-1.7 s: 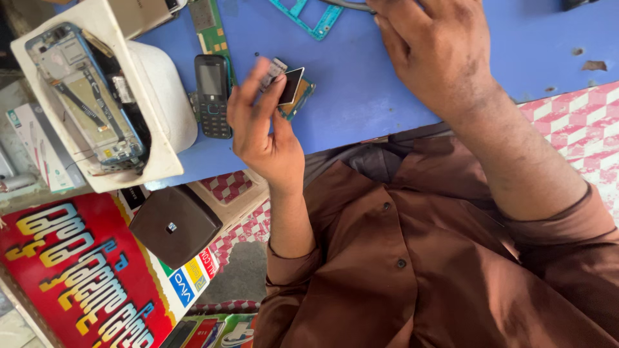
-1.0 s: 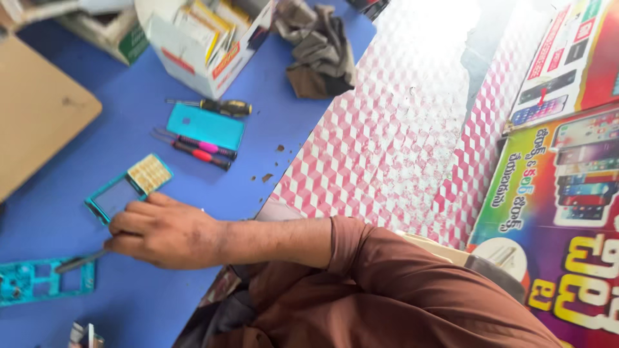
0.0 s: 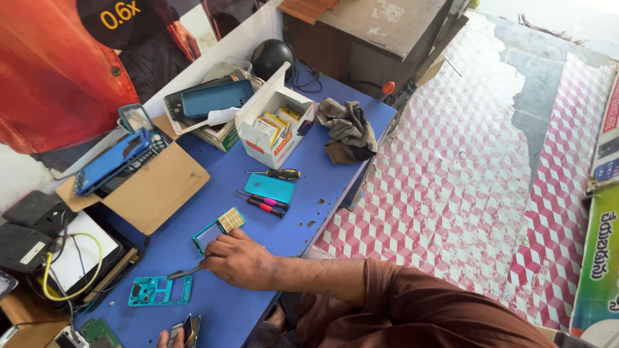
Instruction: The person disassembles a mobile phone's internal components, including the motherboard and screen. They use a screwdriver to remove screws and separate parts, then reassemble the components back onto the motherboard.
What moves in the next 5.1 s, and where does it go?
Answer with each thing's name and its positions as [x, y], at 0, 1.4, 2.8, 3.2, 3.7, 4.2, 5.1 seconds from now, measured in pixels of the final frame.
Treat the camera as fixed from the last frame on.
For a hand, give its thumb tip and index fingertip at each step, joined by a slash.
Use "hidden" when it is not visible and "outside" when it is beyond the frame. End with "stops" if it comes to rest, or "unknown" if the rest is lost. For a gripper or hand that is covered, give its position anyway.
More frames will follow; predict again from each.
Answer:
teal phone motherboard: [186, 331] [161, 347] [168, 335] [159, 333] [152, 328] [147, 328] [142, 339]
grey and white toothbrush: [197, 269] [178, 280] [201, 257] [197, 249] stops
red and black screwdriver: [262, 205] [262, 205] [262, 205] [262, 205] [262, 205] [256, 195] [236, 217]
small silver metal shield cover: hidden outside [185, 340] [176, 332] [169, 326] [162, 321] [157, 338]
left hand: [155, 312]/[151, 311] outside/[161, 345] [167, 339]/[161, 338] [161, 335]/[153, 334] [156, 331]/[129, 330] [154, 334]/[119, 338] [140, 346]/[115, 344]
right hand: [212, 272]/[203, 269] [176, 290]/[177, 286] [198, 271]/[184, 267] [231, 210]/[219, 207] [251, 193]/[246, 187] [246, 206]/[238, 200] [225, 229]/[209, 226]

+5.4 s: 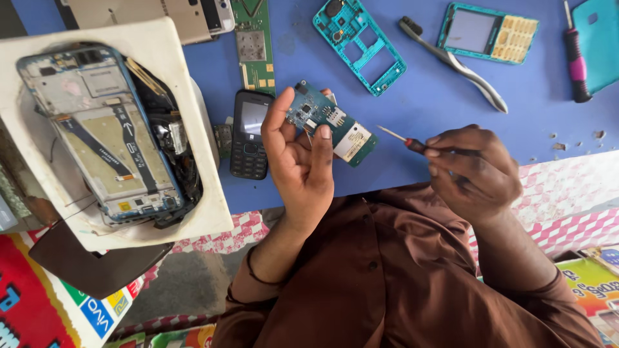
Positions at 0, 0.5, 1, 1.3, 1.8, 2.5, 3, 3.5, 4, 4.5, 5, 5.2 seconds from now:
teal phone motherboard: [331, 123] [321, 115] [326, 118] [326, 119] [335, 116] [330, 122] [334, 121] [337, 123] [347, 128] [335, 122] [331, 126] [337, 126]
red and black screwdriver: [418, 147] [398, 148] [397, 148] [397, 152] [396, 145] [415, 143] [411, 141] [419, 139] [420, 147] [419, 140] [421, 153] [418, 148]
small silver metal shield cover: [352, 142] [347, 130] [351, 135] [352, 138] [356, 129] [357, 137] [362, 135] [364, 135] [373, 142] [360, 141] [361, 144] [365, 145]
left hand: [326, 130]/[290, 96] [329, 132]/[280, 102] [333, 133]/[288, 101] [330, 130]/[279, 92] [340, 131]/[303, 107] [334, 136]/[280, 102] [338, 136]/[293, 109] [342, 136]/[298, 112] [351, 141]/[307, 111] [339, 135]/[278, 97] [334, 138]/[304, 112] [338, 139]/[314, 114]
right hand: [429, 150]/[435, 153] [412, 152]/[414, 155] [399, 151]/[411, 145] [394, 154]/[409, 157] [400, 143]/[407, 142] [416, 142]/[426, 142] [412, 140]/[424, 138] [417, 137]/[423, 133] [417, 146]/[426, 140] [416, 144]/[429, 141] [421, 150]/[431, 149] [418, 149]/[428, 147]

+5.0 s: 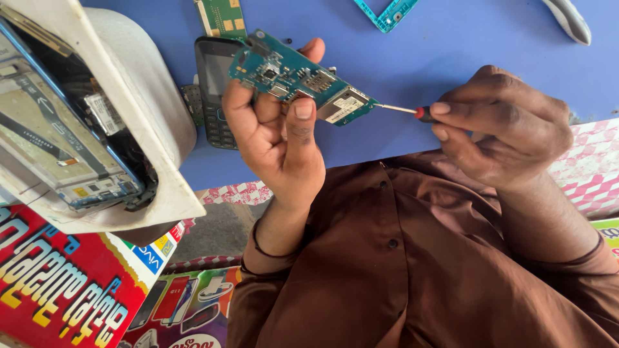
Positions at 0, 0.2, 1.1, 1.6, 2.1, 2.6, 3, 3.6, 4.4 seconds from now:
teal phone motherboard: [302, 82] [309, 82] [310, 80] [314, 75] [318, 76] [320, 78] [322, 77] [321, 73] [323, 62]
small silver metal shield cover: [343, 105] [348, 106] [352, 102] [355, 99] [357, 101] [358, 111] [358, 108] [358, 106] [362, 99]
left hand: [305, 100]/[267, 65] [310, 101]/[278, 67] [312, 93]/[274, 59] [316, 89]/[278, 57] [320, 90]/[285, 57] [325, 94]/[289, 55] [325, 94]/[289, 56] [324, 91]/[298, 64] [348, 93]/[286, 41]
right hand: [432, 108]/[444, 108] [428, 106]/[439, 104] [437, 107]/[444, 104] [440, 106]/[447, 102] [438, 112]/[453, 103] [442, 115]/[458, 108] [440, 118]/[459, 111] [444, 119]/[458, 106] [438, 119]/[457, 105]

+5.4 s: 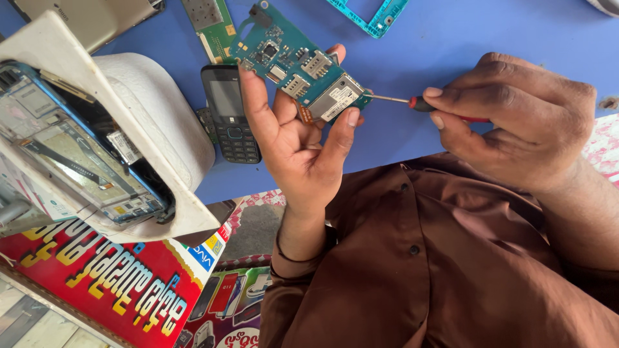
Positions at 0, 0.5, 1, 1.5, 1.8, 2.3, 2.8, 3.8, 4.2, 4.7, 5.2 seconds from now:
teal phone motherboard: [302, 66] [311, 62] [310, 61] [343, 65] [356, 67] [334, 44] [333, 54] [313, 111] [302, 117] [301, 112] [323, 78]
small LCD screen with orange ribbon: hidden hidden hidden hidden hidden [310, 63] [311, 109] [300, 144] [296, 143] [290, 142] [300, 110]
red and black screwdriver: [423, 104] [420, 106] [427, 99] [446, 81] [440, 80] [444, 76] [458, 68] [458, 61] [397, 108] [593, 1] outside
small silver metal shield cover: [337, 98] [344, 97] [343, 97] [349, 90] [362, 82] [384, 67] [384, 67] [384, 67] [362, 85] [416, 48] [416, 48]
left hand: [353, 112]/[247, 63] [360, 113]/[254, 60] [356, 111]/[256, 61] [357, 95]/[318, 77] [352, 92]/[333, 64] [328, 90]/[294, 58] [332, 134]/[309, 78] [318, 147]/[299, 110] [304, 148]/[286, 118] [307, 142]/[278, 103] [332, 106]/[257, 46]
right hand: [425, 102]/[441, 93] [422, 106]/[441, 95] [437, 100]/[451, 90] [449, 82]/[462, 68] [441, 82]/[458, 65] [445, 84]/[465, 58] [442, 95]/[468, 57] [404, 53]/[420, 40] [371, 105]/[360, 90] [534, 10]/outside outside

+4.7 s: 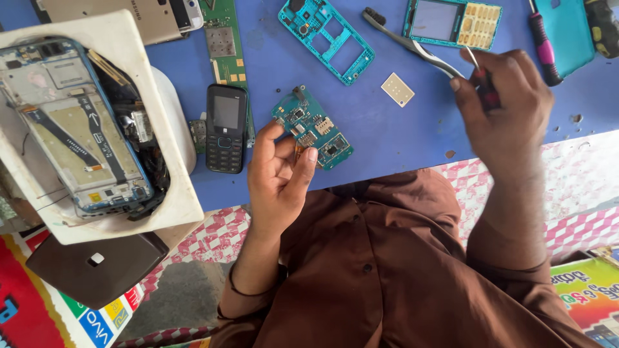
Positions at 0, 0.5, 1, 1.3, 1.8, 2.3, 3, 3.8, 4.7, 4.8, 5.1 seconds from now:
teal phone motherboard: [312, 127] [338, 101] [341, 99] [347, 99] [348, 91] [365, 81] [372, 81] [379, 79] [370, 81] stops
small LCD screen with orange ribbon: [299, 150] [317, 122] [315, 111] [317, 110] [318, 110] [304, 105] [297, 112] [301, 105] [314, 112] stops
red and black screwdriver: [485, 85] [521, 26] stops
pink and black screwdriver: [543, 44] [566, 20] [581, 4] [581, 16] [581, 16] [581, 16] [581, 16] [581, 16] [581, 16] [581, 16] hidden
left hand: [314, 151]/[294, 118] [338, 123]/[297, 70] [340, 121]/[297, 69] [340, 123]/[299, 74] [328, 125]/[302, 77] [296, 117]/[281, 77] [249, 144]/[276, 84] [300, 127]/[272, 83] [311, 121]/[309, 115] stops
right hand: [460, 83]/[473, 64] [515, 42]/[534, 11] [524, 41]/[528, 24] [366, 163]/[391, 111] [363, 124]/[366, 100] [400, 104]/[404, 88] [404, 104]/[413, 85] [409, 102]/[420, 84] [403, 105]/[412, 89] stops

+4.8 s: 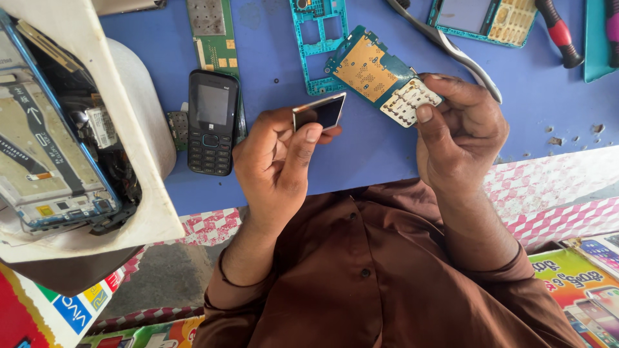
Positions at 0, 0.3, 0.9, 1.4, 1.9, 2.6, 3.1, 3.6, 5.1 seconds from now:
teal phone motherboard: [384, 76] [388, 77] [386, 80] [386, 79] [376, 95] [368, 106] [359, 130] [359, 118] [389, 116]
small LCD screen with orange ribbon: [319, 113] [324, 114] [320, 113] [329, 119] [332, 128] [329, 132] [321, 138] [323, 141] [301, 107]
left hand: [314, 125]/[312, 115] [315, 126]/[315, 112] [319, 130]/[312, 116] [323, 130]/[316, 112] [323, 131]/[333, 119] [317, 135]/[320, 131] [314, 136]/[300, 141] [318, 137]/[303, 131] [299, 143]/[249, 97]
right hand: [422, 110]/[434, 91] [424, 110]/[438, 91] [423, 110]/[439, 90] [423, 110]/[439, 89] [420, 115]/[431, 106] [417, 119]/[425, 122] [386, 146]/[397, 155] [408, 132]/[416, 127] [440, 108]/[444, 91]

